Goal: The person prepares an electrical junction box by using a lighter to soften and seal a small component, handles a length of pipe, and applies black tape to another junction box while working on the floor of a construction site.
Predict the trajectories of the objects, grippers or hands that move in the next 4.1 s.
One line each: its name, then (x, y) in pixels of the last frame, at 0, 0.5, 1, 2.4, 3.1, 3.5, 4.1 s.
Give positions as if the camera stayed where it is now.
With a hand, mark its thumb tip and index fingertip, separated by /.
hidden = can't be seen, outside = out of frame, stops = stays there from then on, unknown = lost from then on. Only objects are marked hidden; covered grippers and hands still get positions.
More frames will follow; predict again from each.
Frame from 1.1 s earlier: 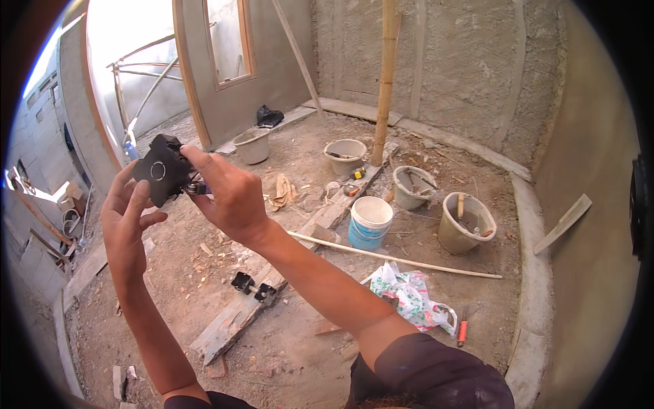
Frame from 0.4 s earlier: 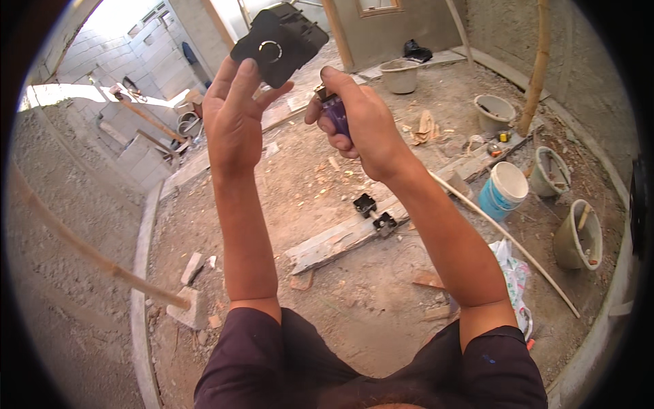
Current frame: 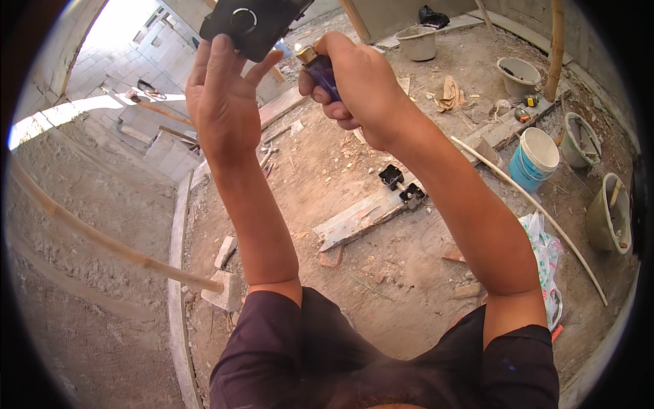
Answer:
black plastic junction box: (251, 20) (269, 14) (261, 14) (252, 11) (247, 11) (243, 12) (252, 13)
purple lighter: (321, 74) (325, 62) (318, 62) (305, 57) (305, 59) (302, 61) (308, 59)
left hand: (213, 41)/(236, 18) (230, 32)/(235, 17) (232, 31)/(232, 18) (219, 27)/(229, 23) (213, 28)/(231, 21) (209, 30)/(227, 23) (218, 30)/(234, 24)
right hand: (321, 44)/(311, 87) (322, 30)/(314, 74) (323, 35)/(304, 84) (313, 37)/(296, 86) (313, 38)/(294, 85) (308, 41)/(290, 84) (317, 38)/(300, 84)

